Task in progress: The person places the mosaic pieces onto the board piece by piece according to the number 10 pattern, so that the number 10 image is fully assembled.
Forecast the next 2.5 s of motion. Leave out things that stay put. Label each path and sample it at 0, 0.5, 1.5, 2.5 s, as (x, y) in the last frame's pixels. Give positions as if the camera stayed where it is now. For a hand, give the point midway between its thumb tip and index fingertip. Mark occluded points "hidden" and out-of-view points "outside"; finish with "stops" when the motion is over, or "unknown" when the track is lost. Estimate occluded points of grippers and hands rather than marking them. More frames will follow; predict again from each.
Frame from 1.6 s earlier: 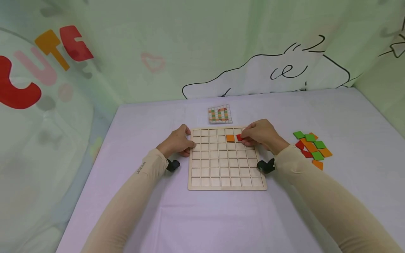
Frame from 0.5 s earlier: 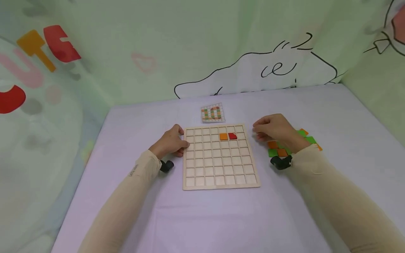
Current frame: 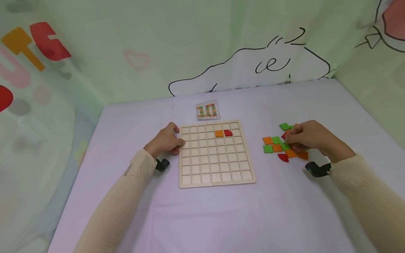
red quarter-circle tile: (283, 157) (282, 156) (285, 160) (245, 133)
right hand: (293, 141) (291, 159) (295, 164) (255, 134)

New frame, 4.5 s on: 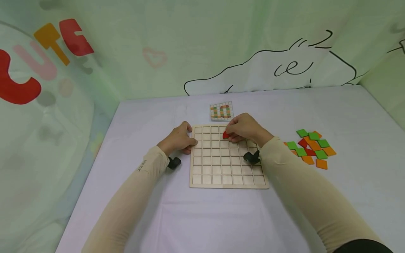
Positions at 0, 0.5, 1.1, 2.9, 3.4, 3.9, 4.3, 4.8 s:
green square tile: (314, 136) (314, 136) (314, 136) hidden hidden hidden (306, 139) (283, 132)

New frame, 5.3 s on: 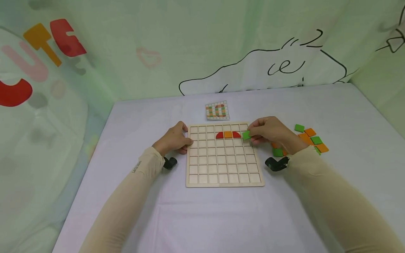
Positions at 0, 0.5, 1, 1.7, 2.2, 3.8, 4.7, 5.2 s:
green square tile: (246, 135) (239, 140) stops
green square tile: (299, 128) (299, 128) (299, 128) (299, 128) hidden hidden (269, 122) (239, 132)
right hand: (257, 131) (250, 136) (249, 137) (253, 137) (300, 123) (306, 131) (279, 118) (250, 127)

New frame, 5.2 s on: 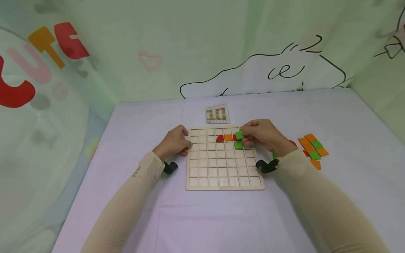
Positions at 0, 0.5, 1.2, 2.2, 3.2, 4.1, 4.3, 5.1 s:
green square tile: (239, 135) (227, 141) (221, 145) stops
orange square tile: (311, 138) (311, 138) (311, 138) (311, 138) (310, 138) (281, 131) (266, 135) (241, 151)
right hand: (250, 130) (238, 136) (233, 140) (249, 136) (320, 138) (291, 126) (275, 132) (251, 148)

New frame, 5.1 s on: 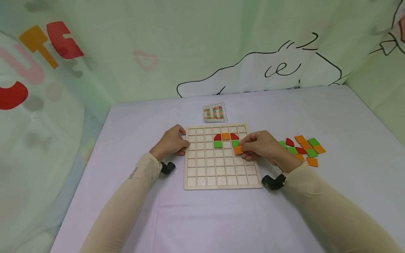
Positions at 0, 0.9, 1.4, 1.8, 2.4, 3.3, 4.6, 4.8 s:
orange square tile: (300, 139) (300, 139) (300, 139) (300, 139) (300, 139) (295, 138) (224, 149) (221, 149)
right hand: (249, 147) (248, 148) (251, 146) (273, 136) (308, 133) (306, 138) (235, 145) (232, 146)

